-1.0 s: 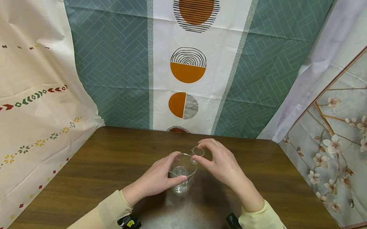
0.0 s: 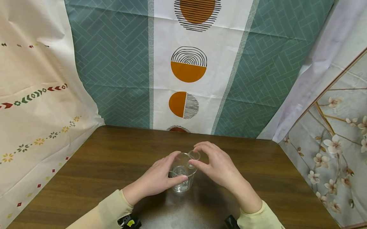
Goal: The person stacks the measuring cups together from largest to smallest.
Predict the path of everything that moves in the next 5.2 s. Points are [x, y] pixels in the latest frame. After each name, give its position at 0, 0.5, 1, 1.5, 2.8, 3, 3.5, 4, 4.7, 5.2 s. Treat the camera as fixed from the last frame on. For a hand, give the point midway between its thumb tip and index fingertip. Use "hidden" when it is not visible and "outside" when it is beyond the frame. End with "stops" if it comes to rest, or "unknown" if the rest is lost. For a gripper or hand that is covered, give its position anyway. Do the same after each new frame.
small clear glass measuring cup: [194, 159] [193, 160] [190, 161] [190, 161] [187, 164] [186, 164] [185, 165] [184, 165] [184, 166] [183, 169]
right hand: [190, 159] [189, 159] [187, 160] [186, 161] [182, 164] [182, 164] [182, 165] [180, 165] [179, 166] [179, 168]

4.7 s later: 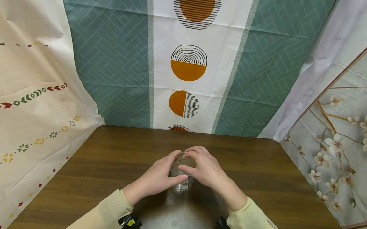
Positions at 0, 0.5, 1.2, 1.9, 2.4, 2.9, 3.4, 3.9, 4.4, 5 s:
small clear glass measuring cup: [184, 165] [183, 168] [183, 171] [182, 171] stops

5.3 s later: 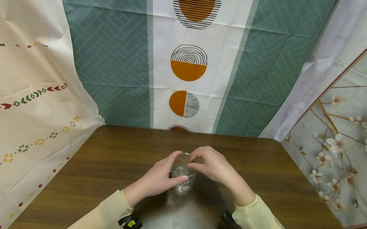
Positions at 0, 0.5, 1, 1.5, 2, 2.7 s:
right hand: [187, 167] [189, 165] [189, 165] [188, 165] [190, 161] [194, 157]

